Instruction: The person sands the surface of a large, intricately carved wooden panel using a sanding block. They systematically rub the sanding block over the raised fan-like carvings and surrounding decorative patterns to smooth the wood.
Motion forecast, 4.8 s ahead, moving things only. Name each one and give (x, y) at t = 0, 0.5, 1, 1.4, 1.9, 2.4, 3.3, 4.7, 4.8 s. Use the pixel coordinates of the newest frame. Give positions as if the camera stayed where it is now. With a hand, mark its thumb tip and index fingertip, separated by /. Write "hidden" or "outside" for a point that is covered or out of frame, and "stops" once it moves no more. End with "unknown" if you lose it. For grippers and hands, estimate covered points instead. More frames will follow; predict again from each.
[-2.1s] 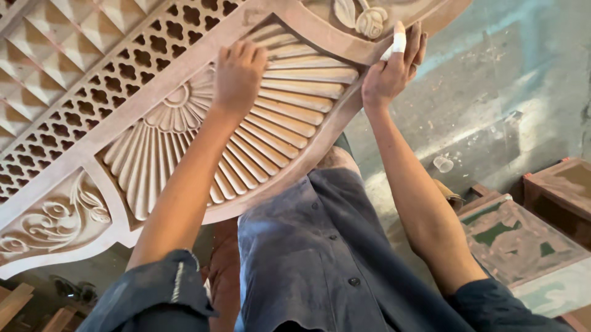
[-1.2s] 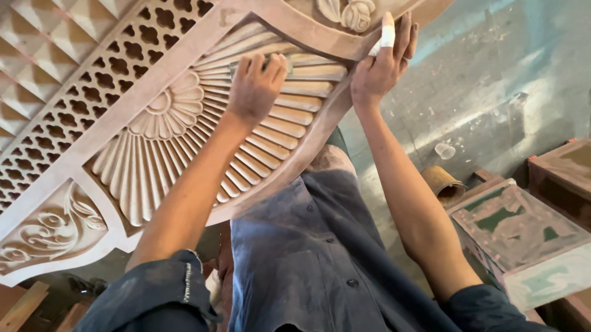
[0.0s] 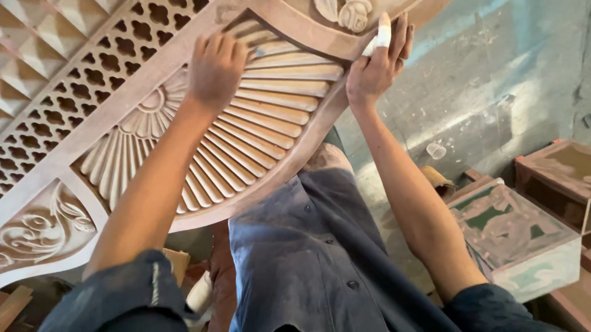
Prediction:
small grey piece of sandpaper: (231, 51) (272, 42) (299, 44) (288, 46) (275, 48) (261, 53) (227, 62) (226, 58) (249, 45)
left hand: (253, 50)/(247, 47) (276, 50)/(267, 38) (299, 50)/(294, 35) (274, 56)/(277, 50) (272, 54)/(275, 48) (275, 60)/(279, 48) (247, 65)/(250, 51) (246, 48)/(246, 45) (265, 45)/(265, 40)
right hand: (372, 56)/(386, 16) (373, 51)/(390, 19) (372, 54)/(387, 19) (373, 54)/(387, 18) (372, 55)/(386, 19) (374, 53)/(387, 17) (378, 42)/(391, 14) stops

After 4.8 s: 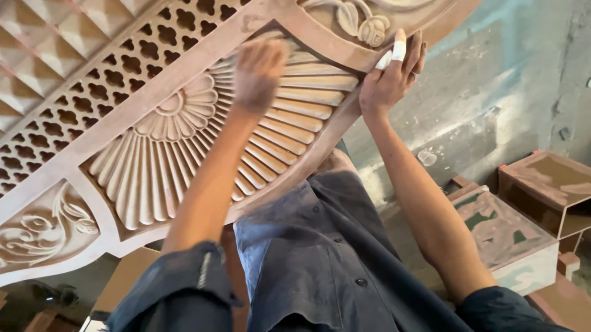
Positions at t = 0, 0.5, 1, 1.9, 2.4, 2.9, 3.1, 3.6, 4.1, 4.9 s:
small grey piece of sandpaper: (261, 53) (271, 53) (274, 64) (242, 57) (258, 44) (296, 105) (263, 105) (227, 98) (261, 99) (316, 101)
left hand: (276, 53)/(278, 48) (278, 52)/(282, 39) (278, 68)/(286, 44) (255, 61)/(264, 43) (267, 44)/(271, 32) (300, 107)/(310, 84) (281, 111)/(287, 98) (245, 100)/(251, 95) (236, 85)/(236, 86) (304, 95)/(307, 93)

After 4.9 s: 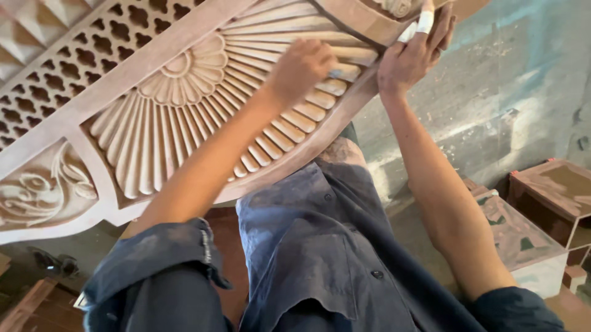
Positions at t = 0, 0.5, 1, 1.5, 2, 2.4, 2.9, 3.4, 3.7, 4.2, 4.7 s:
small grey piece of sandpaper: (331, 70) (260, 48) (260, 72) (260, 96) (245, 45) (230, 49) (222, 47) (231, 43) (229, 42) (210, 36) (212, 44)
left hand: (318, 62)/(322, 60) (286, 59)/(292, 59) (251, 43)/(252, 48) (252, 89)/(251, 86) (219, 91)/(191, 71) (226, 92)/(193, 68) (219, 86)/(188, 71) (206, 83)/(177, 71) (208, 85)/(175, 71) (210, 86)/(176, 71) (205, 85)/(172, 74)
right hand: (410, 35)/(431, 1) (417, 27)/(435, 3) (418, 25)/outside (384, 36)/(398, 11) (235, 48)/(237, 42) (235, 55)/(224, 42) (240, 57)/(228, 47) (245, 53)/(234, 37) (235, 42)/(231, 31) (207, 42)/(212, 33) (211, 49)/(217, 44)

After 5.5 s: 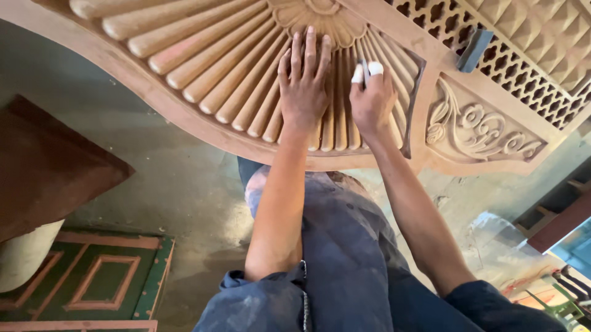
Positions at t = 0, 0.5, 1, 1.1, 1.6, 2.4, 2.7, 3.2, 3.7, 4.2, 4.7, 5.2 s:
small grey piece of sandpaper: (364, 70) (378, 80) (365, 50) (365, 44) (374, 62) (364, 36) (372, 35) (374, 36) (386, 67) (353, 74) (360, 78) (354, 79)
right hand: (358, 64)/(365, 63) (370, 75)/(376, 77) (361, 51)/(368, 55) (360, 49)/(367, 52) (366, 53)/(372, 52) (363, 44)/(371, 43) (368, 39)/(375, 38) (367, 32)/(371, 33) (374, 66)/(379, 63) (346, 67)/(353, 69) (354, 83)/(358, 78) (349, 72)/(353, 67)

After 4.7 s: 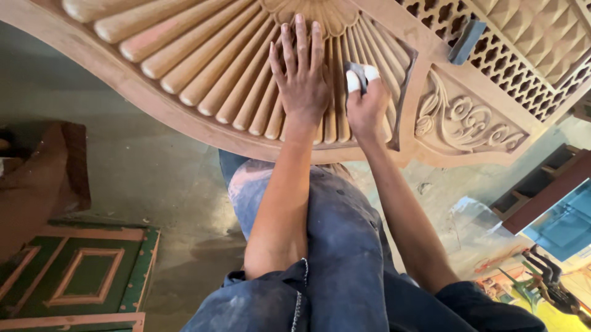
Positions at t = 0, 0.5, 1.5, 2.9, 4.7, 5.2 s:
small grey piece of sandpaper: (356, 74) (350, 75) (345, 45) (358, 127) (353, 121) (354, 123)
right hand: (350, 78)/(354, 73) (345, 67)/(350, 62) (342, 54)/(348, 48) (358, 131)/(359, 127) (355, 138)/(358, 128) (355, 126)/(359, 125)

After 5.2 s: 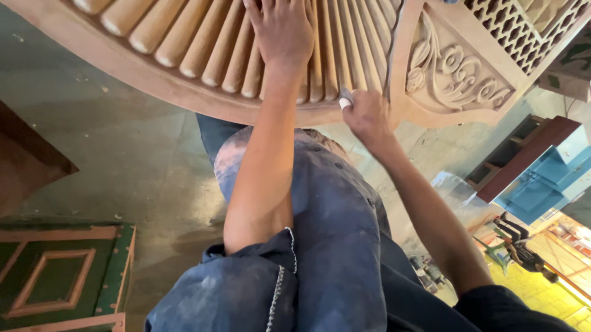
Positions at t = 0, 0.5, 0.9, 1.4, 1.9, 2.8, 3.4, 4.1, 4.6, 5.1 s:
small grey piece of sandpaper: (346, 96) (345, 98) (346, 81) (347, 85) (343, 53) (325, 29) (313, 14) (308, 24) (319, 24) (328, 37)
right hand: (347, 99)/(351, 99) (342, 101)/(348, 103) (334, 113)/(346, 86) (325, 116)/(340, 82) (317, 109)/(335, 70) (337, 46)/(348, 14) (360, 79)/(382, 62) (365, 82)/(384, 66) (371, 88)/(390, 74) (369, 91)/(388, 78)

